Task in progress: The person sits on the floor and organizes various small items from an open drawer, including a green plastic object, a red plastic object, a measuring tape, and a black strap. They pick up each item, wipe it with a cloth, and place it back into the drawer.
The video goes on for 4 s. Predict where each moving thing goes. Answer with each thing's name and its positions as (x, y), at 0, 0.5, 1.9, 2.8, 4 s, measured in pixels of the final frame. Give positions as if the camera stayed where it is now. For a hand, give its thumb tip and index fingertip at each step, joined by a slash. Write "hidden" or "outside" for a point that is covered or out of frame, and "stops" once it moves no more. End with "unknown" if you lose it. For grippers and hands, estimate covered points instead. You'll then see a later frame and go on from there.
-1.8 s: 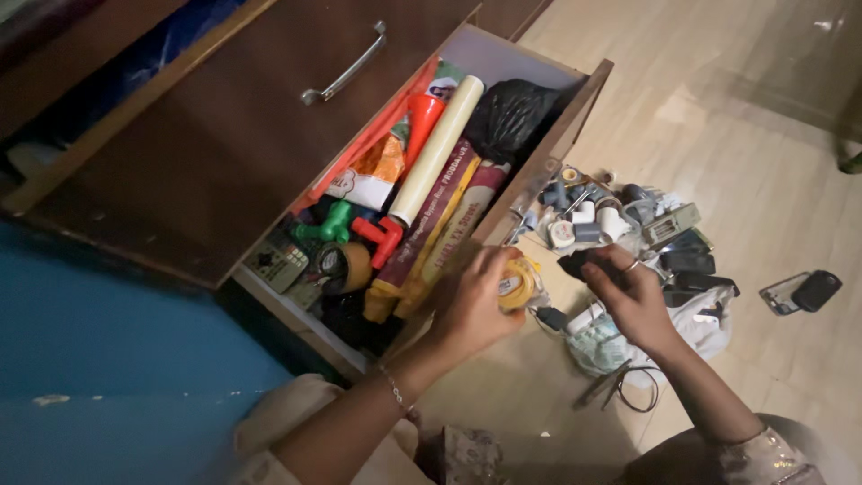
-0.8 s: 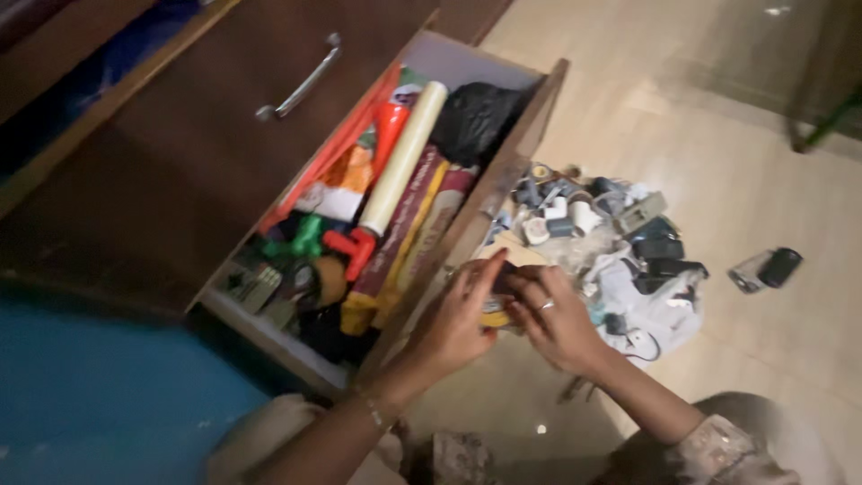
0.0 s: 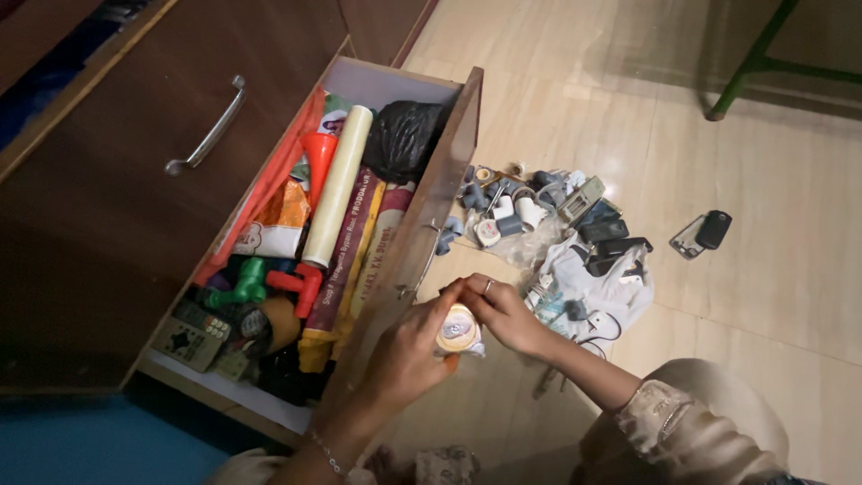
round yellow measuring tape: (457, 329) (426, 306) (451, 337) hidden hidden
small black cloth: (450, 307) (465, 291) (487, 321) (501, 275) (513, 306)
left hand: (457, 353)/(454, 277) (439, 327)/(415, 269) (460, 362)/(459, 292) (254, 275)/(203, 250) (344, 289)/(358, 281)
right hand: (463, 296)/(455, 298) (458, 310)/(451, 277) (484, 364)/(489, 319) (493, 291)/(498, 269) (515, 313)/(512, 309)

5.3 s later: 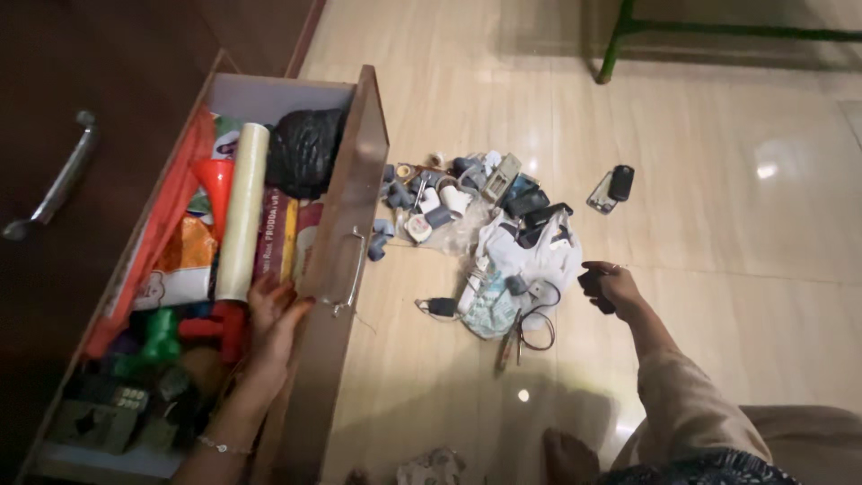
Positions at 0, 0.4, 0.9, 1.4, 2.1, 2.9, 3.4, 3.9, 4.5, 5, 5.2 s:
small black cloth: (595, 287) (585, 266) hidden hidden (508, 210) (494, 376) (404, 340) (388, 344) (418, 293) (433, 265) (435, 290)
beige remote control: (501, 178) (501, 178) (501, 178) (505, 158) (499, 189) (421, 314) (418, 312) (406, 299) (404, 298) (415, 314) (413, 309)
left hand: (307, 299)/(273, 272) (360, 325)/(332, 273) (363, 329)/(342, 269) (360, 326)/(337, 278) (362, 322)/(342, 273) (419, 340)/(408, 318) (386, 325)/(401, 316) (368, 321)/(392, 309) (396, 320)/(397, 304) (401, 320)/(406, 306) (402, 324)/(405, 309)
right hand: (595, 276)/(584, 262) (578, 246)/(578, 258) (510, 199)/(514, 199) (487, 178)/(501, 176) (509, 198)/(505, 209) (478, 340)/(461, 346) (427, 365)/(396, 345) (400, 369)/(381, 356) (428, 303)/(416, 287) (443, 271)/(430, 250) (434, 285)/(425, 270)

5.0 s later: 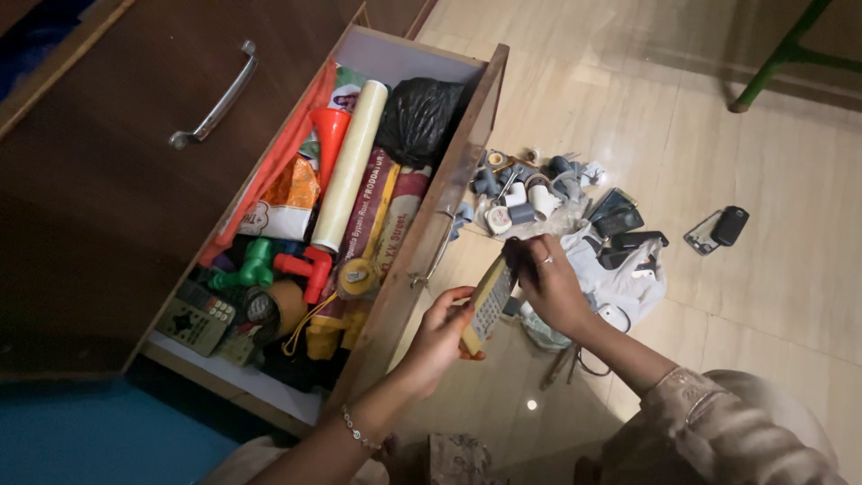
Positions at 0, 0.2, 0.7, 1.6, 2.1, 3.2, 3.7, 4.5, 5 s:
small black cloth: (517, 261) (512, 286) (482, 307) (512, 264) (502, 283) (478, 326) (481, 316) (471, 333) (463, 319)
beige remote control: (488, 304) (482, 298) (477, 281) (484, 302) (477, 296) (470, 305) (467, 328) hidden hidden
left hand: (470, 307)/(476, 294) (466, 310)/(470, 297) (458, 294)/(463, 283) (473, 305)/(476, 293) (480, 312)/(470, 292) (466, 330)/(465, 265) (478, 340)/(462, 257) (458, 332)/(478, 263) (461, 337)/(453, 258)
right hand: (525, 270)/(519, 246) (512, 282)/(507, 265) (496, 325)/(489, 316) (524, 271)/(519, 246) (505, 294)/(503, 278) (497, 341)/(477, 319) (493, 325)/(484, 310) (481, 346)/(480, 328) (485, 332)/(464, 299)

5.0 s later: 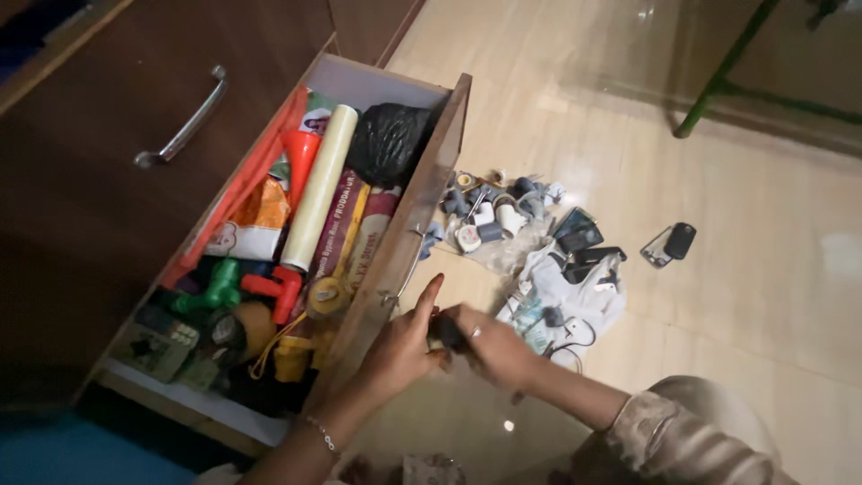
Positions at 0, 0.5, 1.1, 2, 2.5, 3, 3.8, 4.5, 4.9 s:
small black cloth: (448, 333) (457, 322) (480, 304) (492, 275) (486, 272) (476, 281) (510, 312) (636, 300) (583, 265)
beige remote control: hidden (422, 308) (437, 309) (378, 213) hidden hidden (200, 318) (200, 318) hidden
left hand: (446, 350)/(437, 273) (426, 315)/(416, 295) (416, 294)/(396, 297) (368, 240)/(351, 236) (252, 270)/(224, 260) (174, 298)/(158, 291) (318, 285)/(308, 262) (406, 311)/(402, 270) (414, 320)/(411, 279)
right hand: (470, 345)/(448, 313) (466, 344)/(455, 311) (483, 323)/(478, 285) (505, 275)/(493, 271) (502, 271)/(486, 267) (496, 282)/(478, 279) (518, 321)/(514, 321) (640, 295)/(633, 289) (590, 242)/(597, 249)

